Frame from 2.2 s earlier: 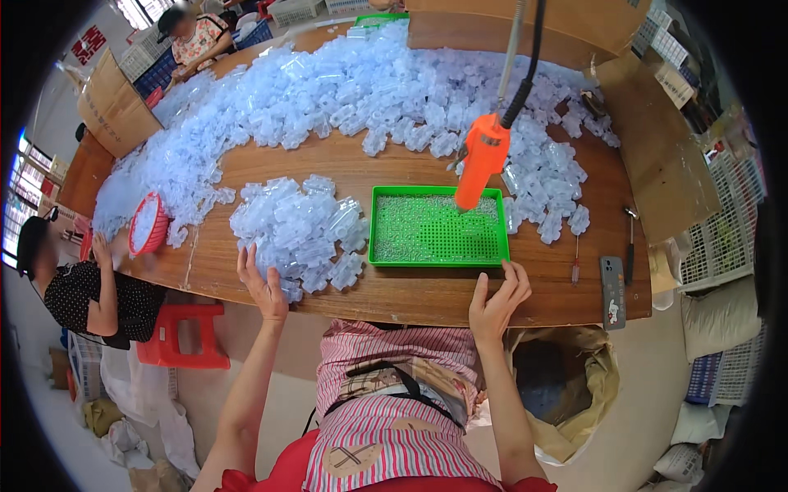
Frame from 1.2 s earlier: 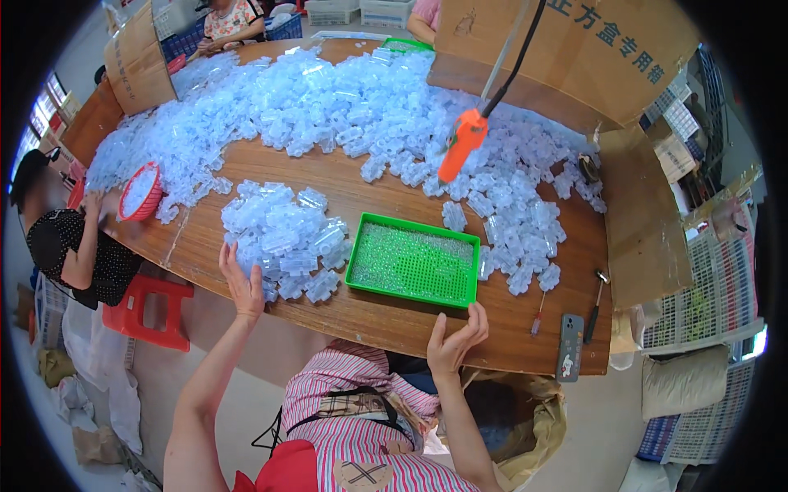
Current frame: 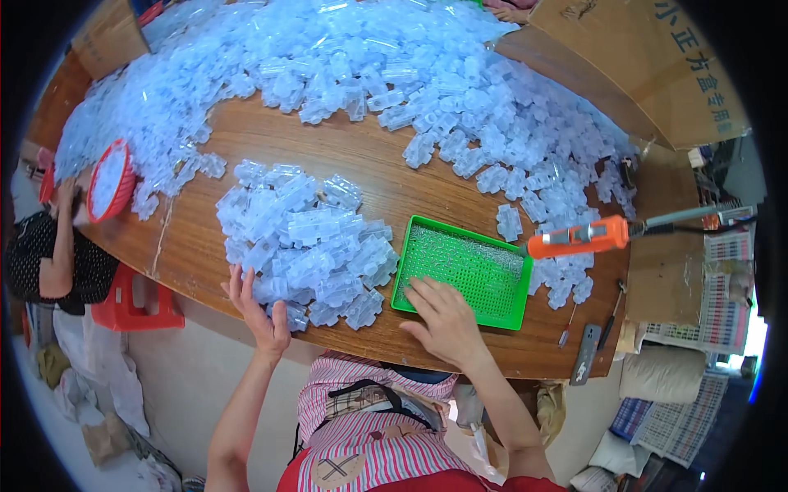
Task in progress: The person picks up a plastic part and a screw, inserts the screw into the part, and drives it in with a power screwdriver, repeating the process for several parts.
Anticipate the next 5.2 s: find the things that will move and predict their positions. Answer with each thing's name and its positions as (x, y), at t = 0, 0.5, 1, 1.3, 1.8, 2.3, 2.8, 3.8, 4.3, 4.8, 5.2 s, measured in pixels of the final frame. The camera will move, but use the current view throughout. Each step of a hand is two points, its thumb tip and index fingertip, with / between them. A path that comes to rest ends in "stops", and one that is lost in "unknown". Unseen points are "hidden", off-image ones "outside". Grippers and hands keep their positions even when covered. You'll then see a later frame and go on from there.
clear plastic part: hidden hidden hidden hidden hidden hidden hidden (373, 308) (373, 308) (366, 312) (411, 346)
left hand: (279, 300)/(247, 270) (295, 311)/(286, 289) (391, 313)/(391, 271) (389, 305)/(397, 271) (392, 308)/(396, 272) (391, 309)/(396, 273) (329, 274)/(322, 248) (392, 347)/(417, 331) (376, 334)/(370, 301) (354, 331)/(349, 311) (378, 363)/(381, 337)
right hand: (404, 323)/(411, 291) (444, 286)/(462, 267) (392, 304)/(402, 285) (415, 310)/(425, 294) (418, 312)/(427, 304) (432, 301)/(449, 276) (438, 301)/(453, 283) (419, 347)/(420, 322) (420, 328)/(431, 327) (419, 343)/(417, 343) (420, 349)/(420, 337)

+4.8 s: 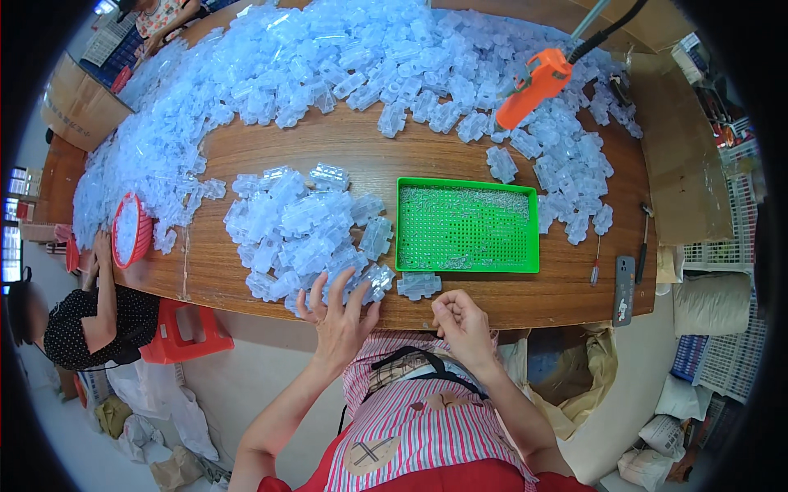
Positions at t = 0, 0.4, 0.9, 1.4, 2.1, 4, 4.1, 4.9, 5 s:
orange power screwdriver: (536, 87) (536, 87) (536, 87) (536, 87) (536, 87) (536, 87) (536, 87) (548, 180) (549, 181)
clear plastic part: (373, 283) (423, 308) (453, 288) stops
clear plastic part: hidden hidden (352, 279) (422, 308) (486, 286) stops
left hand: (371, 305)/(360, 286) (400, 333)/(394, 305) (348, 295)/(343, 270) (416, 328)/(406, 278) (441, 303)/(433, 257) (405, 300)/(380, 264) (407, 301)/(380, 264) (420, 300)/(386, 261) (421, 303)/(387, 262)
right hand: (435, 305)/(435, 305) (437, 310)/(437, 299) (467, 290)/(477, 287) (460, 309)/(474, 294) (496, 283)/(505, 277) (535, 283)/(556, 269) (540, 279)/(562, 264) (529, 176)/(538, 145) (529, 171)/(528, 153)

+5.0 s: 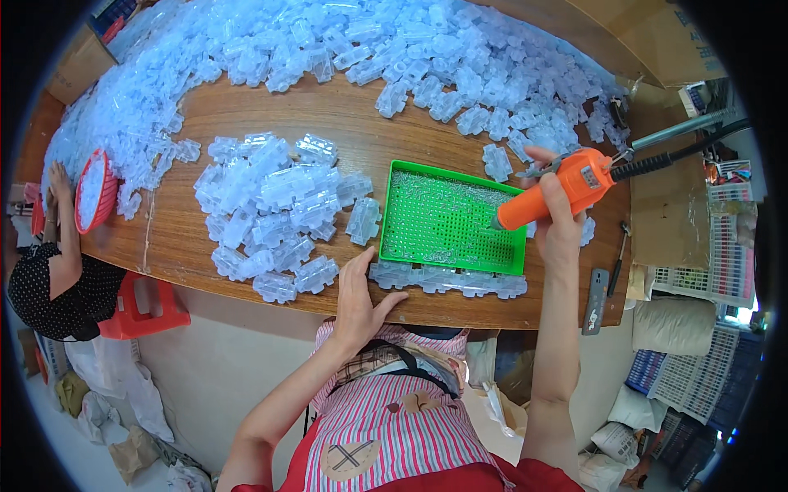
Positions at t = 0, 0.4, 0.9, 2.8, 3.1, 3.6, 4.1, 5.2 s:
orange power screwdriver: (558, 189) (544, 171) (555, 149) stops
handful of small screws: hidden hidden hidden hidden (437, 214) (438, 248) (396, 235) (439, 230)
left hand: (399, 294)/(369, 248) (393, 292)/(374, 253) (428, 204)/(421, 181) (420, 177)/(437, 177) (435, 162)/(467, 160) (438, 194)/(476, 188) (380, 197)/(395, 195) (423, 201)/(443, 204)
right hand: (540, 176)/(539, 158) (510, 181)/(519, 148) (484, 212)/(505, 197) (438, 197)/(435, 197) (453, 208)/(443, 197) (460, 246)/(451, 231) (436, 246)/(455, 232) (448, 232)/(446, 223)

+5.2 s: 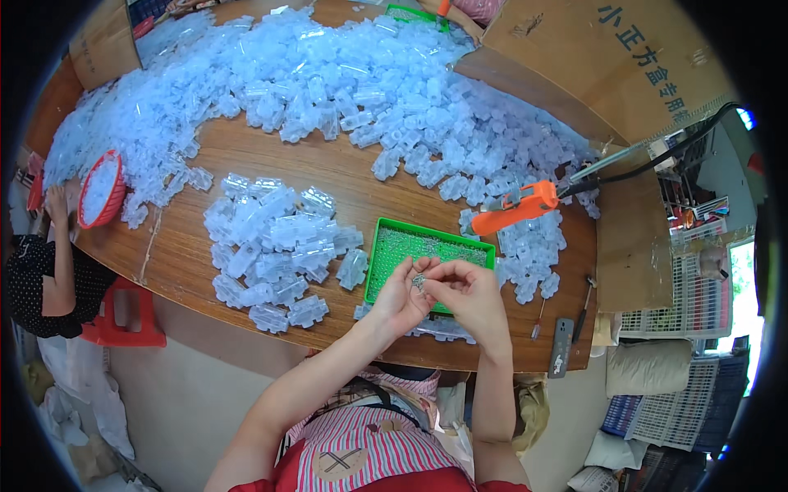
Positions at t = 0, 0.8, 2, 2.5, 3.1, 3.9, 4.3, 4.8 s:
handful of small screws: (419, 282) (423, 287) (415, 347) (414, 342) (426, 344) (401, 342) (401, 339) (418, 344)
left hand: (406, 255)/(424, 259) (412, 259)/(441, 257) (414, 326)/(432, 333) (413, 321)/(431, 327) (422, 316)/(448, 321) (391, 317)/(418, 318) (391, 314)/(420, 316) (410, 318)/(439, 318)
right hand: (427, 282)/(426, 275) (433, 295)/(439, 291) (460, 337)/(465, 334) (460, 338)/(465, 330) (439, 353)/(445, 345) (446, 342)/(451, 339) (448, 341)/(455, 339) (439, 357)/(445, 347)

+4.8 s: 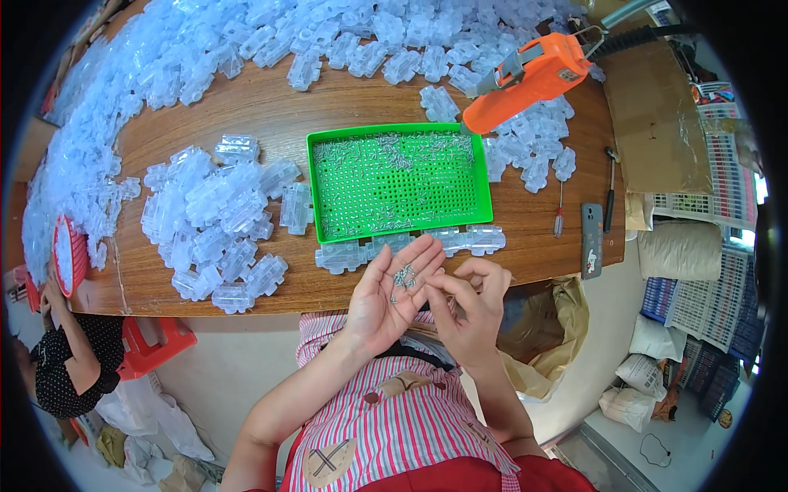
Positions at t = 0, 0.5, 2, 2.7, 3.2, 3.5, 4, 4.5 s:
handful of small screws: (404, 277) (398, 279) (409, 287) (415, 294) (413, 292) (414, 291) (416, 289) (437, 287)
left hand: (384, 248)/(424, 237) (380, 249)/(418, 241) (398, 253)/(437, 251) (410, 260)/(443, 262) (407, 262)/(440, 262) unknown
right hand: (432, 290)/(436, 277) (421, 292)/(426, 282) (426, 288)/(427, 274) (513, 253)/(514, 250) (505, 245)/(506, 241) (497, 247)/(497, 242) (498, 246)/(502, 241) (460, 293)/(466, 283)

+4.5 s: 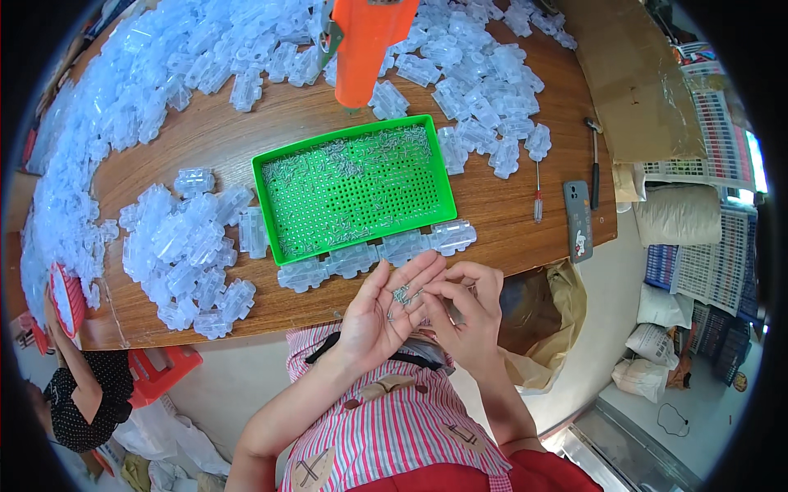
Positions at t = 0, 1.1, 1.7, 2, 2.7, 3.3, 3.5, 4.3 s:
handful of small screws: (401, 295) hidden (392, 293) (395, 296) (391, 302) (378, 309) (379, 312) (381, 295)
right hand: (427, 299)/(430, 289) (457, 253)/(463, 247) (441, 285)/(445, 274) (407, 298)/(411, 286) (430, 298)/(436, 287) (441, 248)/(446, 238) (441, 248)/(445, 240) (421, 302)/(420, 291)

